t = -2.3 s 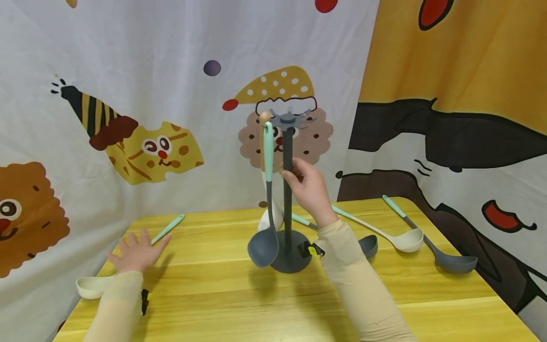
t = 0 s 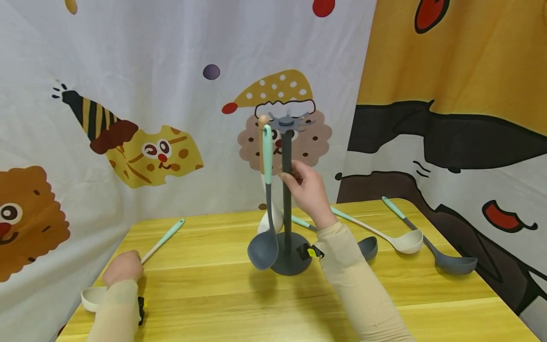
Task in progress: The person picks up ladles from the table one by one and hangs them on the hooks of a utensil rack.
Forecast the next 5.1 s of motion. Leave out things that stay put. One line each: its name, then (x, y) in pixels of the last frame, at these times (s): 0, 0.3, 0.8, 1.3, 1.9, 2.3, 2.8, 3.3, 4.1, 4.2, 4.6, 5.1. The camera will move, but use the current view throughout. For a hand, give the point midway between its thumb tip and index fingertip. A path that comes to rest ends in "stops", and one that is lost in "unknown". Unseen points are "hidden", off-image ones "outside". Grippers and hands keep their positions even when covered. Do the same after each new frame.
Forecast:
white ladle with mint handle: (143, 260) (143, 259) (152, 244) (166, 231) (181, 218) (186, 213) (190, 206) (200, 201) (235, 196) (239, 196) (257, 197) (274, 203)
left hand: (138, 268) (139, 263) (150, 251) (166, 240) (182, 229) (190, 224) (198, 221) (210, 219) (246, 217) (249, 217) (268, 217) (282, 222)

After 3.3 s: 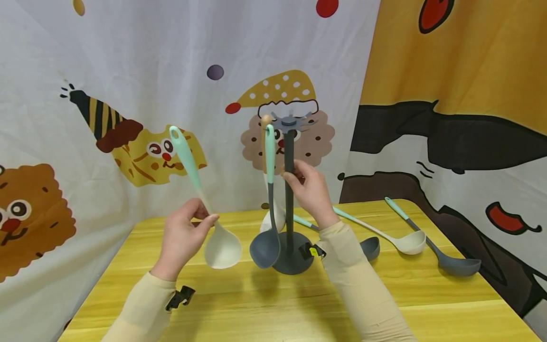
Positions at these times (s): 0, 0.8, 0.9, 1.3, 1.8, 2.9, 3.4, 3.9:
white ladle with mint handle: (203, 199) (238, 194) (242, 194) (260, 196) (277, 202) (284, 207) stops
left hand: (213, 217) (248, 216) (251, 216) (270, 216) (284, 221) (289, 226) stops

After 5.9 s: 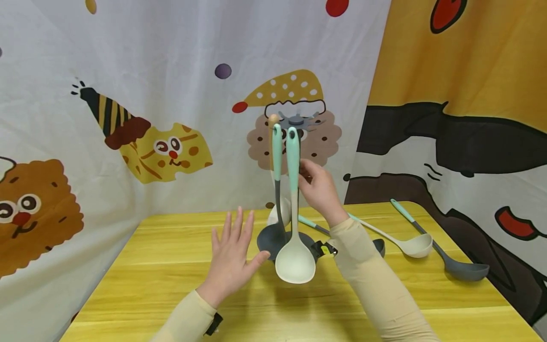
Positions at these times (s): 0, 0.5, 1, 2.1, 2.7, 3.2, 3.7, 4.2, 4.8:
left hand: (262, 233) (244, 237) (225, 225) (224, 172) (235, 151) (236, 121) (248, 112) (260, 119) (265, 119)

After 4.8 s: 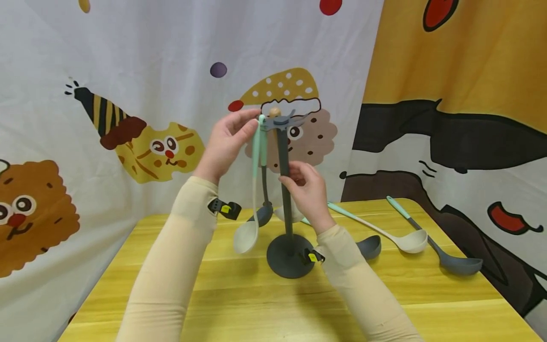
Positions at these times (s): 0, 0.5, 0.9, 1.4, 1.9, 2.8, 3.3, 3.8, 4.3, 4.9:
gray ladle with mint handle: (363, 246) (363, 246) (363, 246) (363, 246) (363, 246) (363, 246) (363, 246) (363, 246) (326, 230) (329, 231)
right hand: (283, 171) (285, 175) (295, 178) (311, 181) (322, 192) (323, 215) (319, 221) (320, 225) (327, 237) (336, 237)

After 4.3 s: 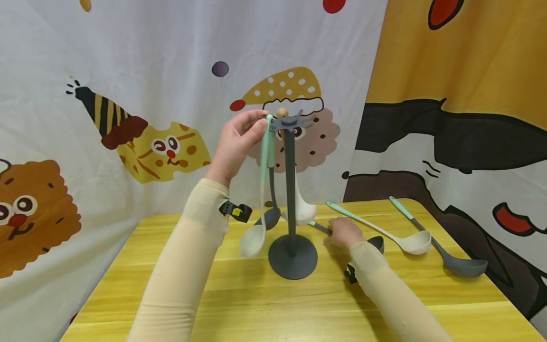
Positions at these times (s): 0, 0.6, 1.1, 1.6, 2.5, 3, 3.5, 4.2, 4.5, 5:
gray ladle with mint handle: (330, 232) (332, 233) (335, 231) (336, 219) (338, 194) (336, 179) (336, 172) (333, 169) (331, 170) (326, 173)
right hand: (329, 237) (339, 237) (338, 235) (340, 224) (342, 201) (339, 191) (337, 186) (333, 184) (331, 185) (326, 187)

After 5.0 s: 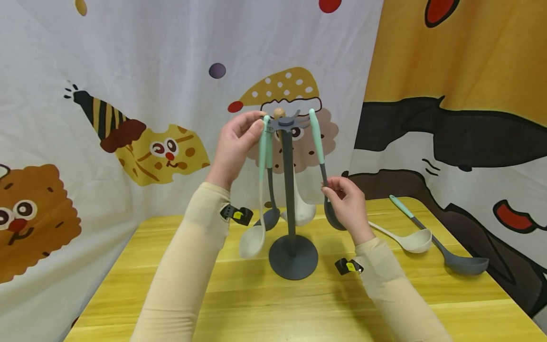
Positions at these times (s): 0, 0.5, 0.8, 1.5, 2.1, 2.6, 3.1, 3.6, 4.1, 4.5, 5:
gray ladle with mint handle: (324, 173) (316, 177) (315, 176) stops
right hand: (325, 187) (318, 191) (316, 192) (315, 192) (317, 194) (318, 200) (319, 208) (323, 215) (332, 222) (341, 222) (347, 222)

